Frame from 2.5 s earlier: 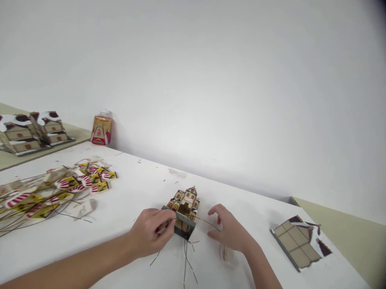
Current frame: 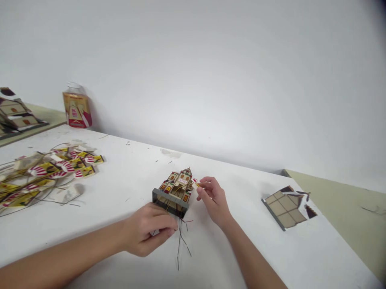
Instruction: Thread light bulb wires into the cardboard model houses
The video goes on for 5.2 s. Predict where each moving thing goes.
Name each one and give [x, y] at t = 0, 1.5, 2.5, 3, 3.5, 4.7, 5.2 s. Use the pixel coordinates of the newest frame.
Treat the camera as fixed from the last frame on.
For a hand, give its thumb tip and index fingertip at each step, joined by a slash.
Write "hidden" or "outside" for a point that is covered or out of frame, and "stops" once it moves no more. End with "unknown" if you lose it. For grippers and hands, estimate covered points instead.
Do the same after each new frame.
cardboard model house with colorful facade: [175, 193] [177, 194] [180, 190] [179, 191] [177, 193] [181, 189] [181, 187]
yellow wired light piece with red-striped awning: [197, 185] [178, 190] [181, 187] [179, 189] [178, 191] [182, 185] [184, 186]
left hand: [169, 231]/[177, 234] [159, 221]/[167, 207] [168, 214]/[176, 196] [168, 220]/[176, 196] [168, 232]/[177, 197] [168, 203]/[179, 192] [170, 201]/[180, 192]
right hand: [198, 189]/[200, 184] [184, 208]/[182, 192] [178, 217]/[179, 193] [178, 216]/[180, 190] [176, 215]/[179, 187] [186, 205]/[181, 196] [188, 204]/[182, 194]

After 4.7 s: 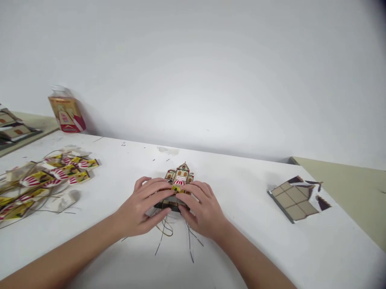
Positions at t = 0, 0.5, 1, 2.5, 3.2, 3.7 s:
cardboard model house with colorful facade: [178, 188] [179, 186] [178, 187] [172, 194] [160, 195] hidden
yellow wired light piece with red-striped awning: [179, 185] [180, 185] [179, 187] [175, 193] [166, 200] hidden
left hand: [165, 205]/[175, 193] [166, 201]/[176, 193] [165, 204]/[174, 192] [163, 200]/[161, 173] [152, 239]/[150, 165] unknown
right hand: [184, 205]/[177, 196] [186, 204]/[179, 194] [185, 207]/[179, 197] [186, 208]/[187, 207] [187, 211]/[188, 209] [175, 227]/[172, 220]

